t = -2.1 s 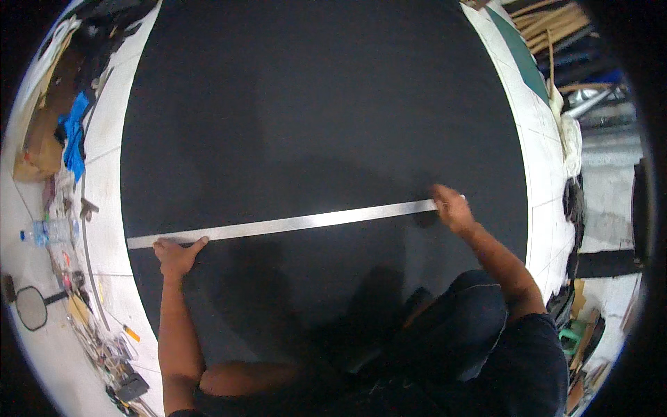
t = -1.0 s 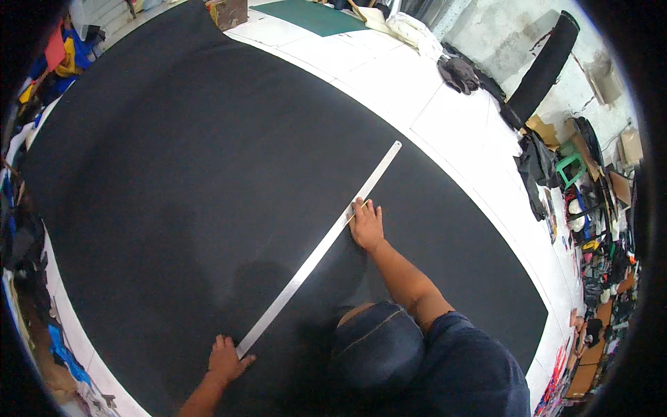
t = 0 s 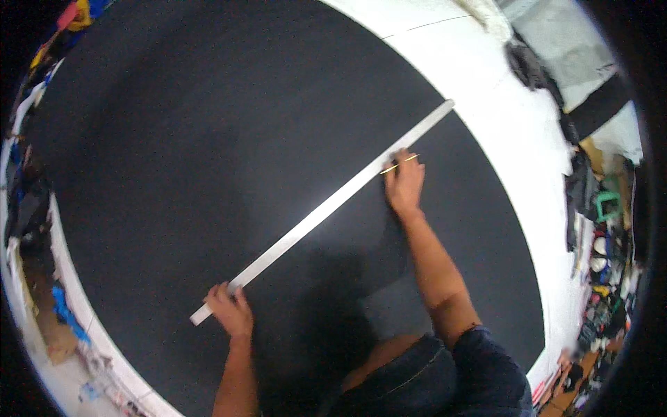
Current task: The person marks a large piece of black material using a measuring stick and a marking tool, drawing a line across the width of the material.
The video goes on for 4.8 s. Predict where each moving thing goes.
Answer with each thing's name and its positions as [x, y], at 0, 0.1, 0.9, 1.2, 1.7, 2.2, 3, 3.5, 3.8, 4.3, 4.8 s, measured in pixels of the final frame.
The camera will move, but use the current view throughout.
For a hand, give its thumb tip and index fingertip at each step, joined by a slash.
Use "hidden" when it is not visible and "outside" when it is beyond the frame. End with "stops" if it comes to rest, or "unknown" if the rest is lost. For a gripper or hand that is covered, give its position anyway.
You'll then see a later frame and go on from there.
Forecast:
long metal ruler: [327, 207] [327, 205] [329, 207] [324, 209] [315, 222] [317, 221] [328, 208] [329, 209] [325, 208] [318, 219] [314, 223]

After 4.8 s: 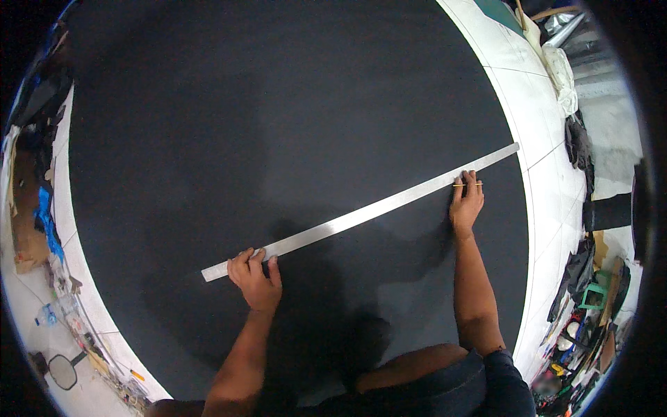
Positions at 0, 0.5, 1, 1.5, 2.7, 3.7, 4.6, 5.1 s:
long metal ruler: [367, 213] [370, 211] [373, 210] [381, 208] [401, 198] [401, 201] [392, 203] [393, 202]
thin yellow marking tool: [467, 185] [468, 183] [467, 185] [352, 216] [482, 161] [487, 159] [381, 209] [395, 200]
left hand: [273, 260]/[261, 252] [274, 258]/[263, 247] [390, 253]/[376, 216] [387, 257]/[376, 223] [389, 261]/[363, 220] stops
right hand: [457, 180]/[465, 172] [458, 179]/[465, 171] [457, 181]/[465, 172] [354, 218]/[347, 215] [478, 164]/[476, 163] [487, 159]/[487, 158] [379, 213]/[372, 206] [392, 208]/[388, 201]

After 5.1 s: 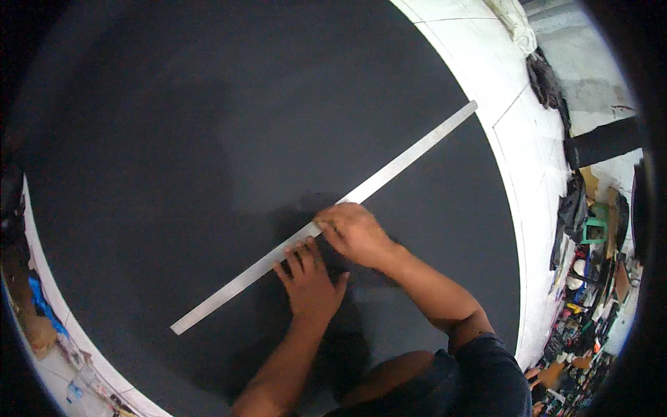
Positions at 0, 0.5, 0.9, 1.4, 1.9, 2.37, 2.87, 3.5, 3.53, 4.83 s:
long metal ruler: [332, 213] [339, 207] [342, 206] [341, 216] [320, 257] [314, 229] [330, 207] [333, 207] [331, 207] [317, 220]
thin yellow marking tool: [326, 217] [448, 120] [471, 107] [424, 159] [402, 215] [400, 176] [413, 149] [418, 148] [416, 147] [421, 159]
left hand: [347, 273]/[308, 241] [342, 276]/[302, 241] [343, 277]/[302, 243] [330, 287]/[297, 254] [292, 322]/[271, 293] [286, 303]/[276, 276] [237, 287]/[226, 273] [241, 287]/[229, 275] [239, 287]/[227, 274] [232, 294]/[220, 285]
right hand: [325, 226]/[320, 219] [448, 119]/[446, 118] [469, 103]/[470, 103] [422, 171]/[425, 154] [395, 229]/[397, 216] [396, 189]/[403, 172] [411, 161]/[413, 146] [414, 161]/[414, 145] [413, 160]/[413, 144] [419, 158]/[419, 142]

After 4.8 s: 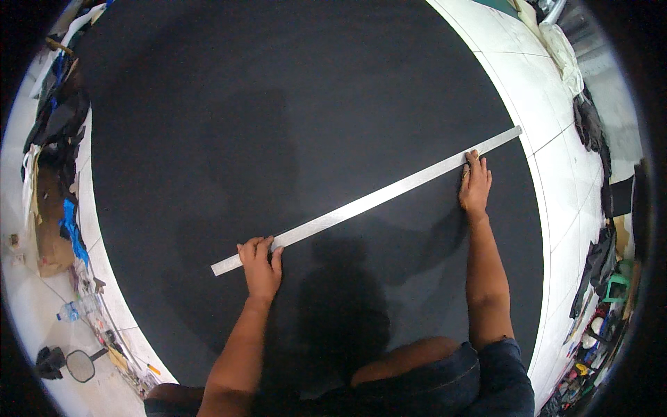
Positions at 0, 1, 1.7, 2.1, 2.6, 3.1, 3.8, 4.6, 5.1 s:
long metal ruler: [373, 199] [386, 193] [383, 192] [385, 191] [381, 199] [374, 211] [368, 206] [373, 205] [375, 203]
thin yellow marking tool: [468, 169] [476, 164] [474, 165] [473, 166] [475, 168] [478, 169] [454, 175] [418, 183] [422, 178]
left hand: [279, 250]/[271, 238] [275, 247]/[269, 237] [273, 248]/[265, 237] [354, 254]/[345, 225] [380, 254]/[364, 213] unknown

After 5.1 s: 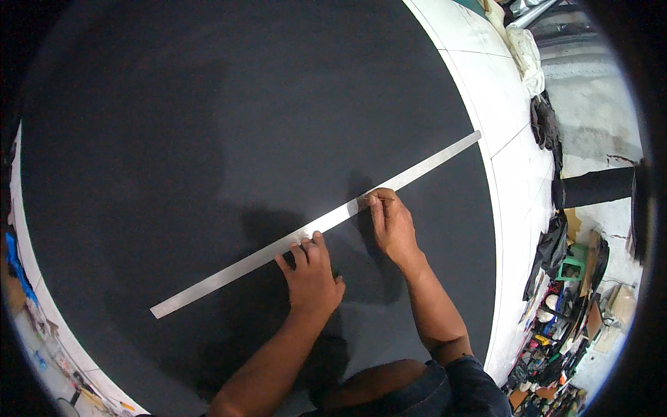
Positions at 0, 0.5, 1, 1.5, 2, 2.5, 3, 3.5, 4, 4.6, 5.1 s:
long metal ruler: [320, 224] [327, 220] [329, 217] stops
thin yellow marking tool: [375, 198] [404, 182] [416, 174] [437, 156] [473, 139] [468, 144] [462, 150] [460, 148] [476, 140] stops
right hand: [372, 201]/[372, 196] [397, 185]/[396, 182] [413, 176]/[414, 174] [436, 155]/[436, 155] [473, 133]/[472, 133] [471, 143]/[471, 139] [461, 148]/[464, 142] [461, 145]/[463, 141] [478, 136]/[473, 135] stops

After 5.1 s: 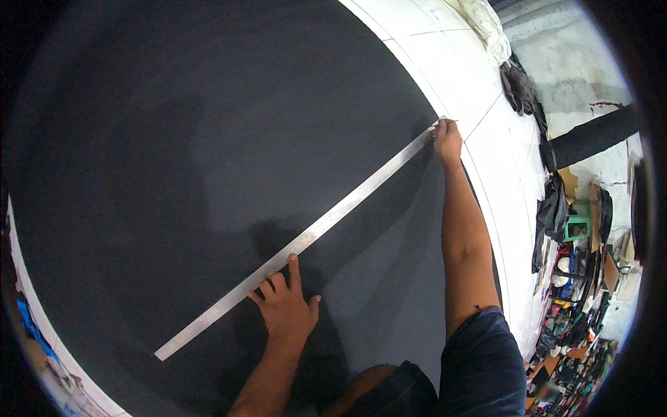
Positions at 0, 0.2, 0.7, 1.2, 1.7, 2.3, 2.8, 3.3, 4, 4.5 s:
long metal ruler: [307, 237] [310, 237] [305, 240] [302, 240] [299, 240] [288, 269] [228, 339] [195, 363] stops
thin yellow marking tool: [445, 123] [448, 123] [424, 140] [404, 155] [365, 206] [309, 272] [259, 306] [198, 360] hidden [80, 375]
left hand: [315, 299]/[289, 256] [317, 299]/[291, 256] [318, 298]/[293, 255] [315, 299]/[289, 256] [317, 298]/[290, 255] [287, 334]/[267, 296] [143, 352]/[125, 327] [106, 326]/[100, 315] [102, 319]/[93, 306] [105, 320]/[92, 303]
right hand: [441, 120]/[442, 123] [442, 122]/[442, 124] [421, 138]/[421, 138] [402, 153]/[404, 152] [344, 208]/[343, 202] [306, 284]/[300, 269] [260, 318]/[253, 298] unknown

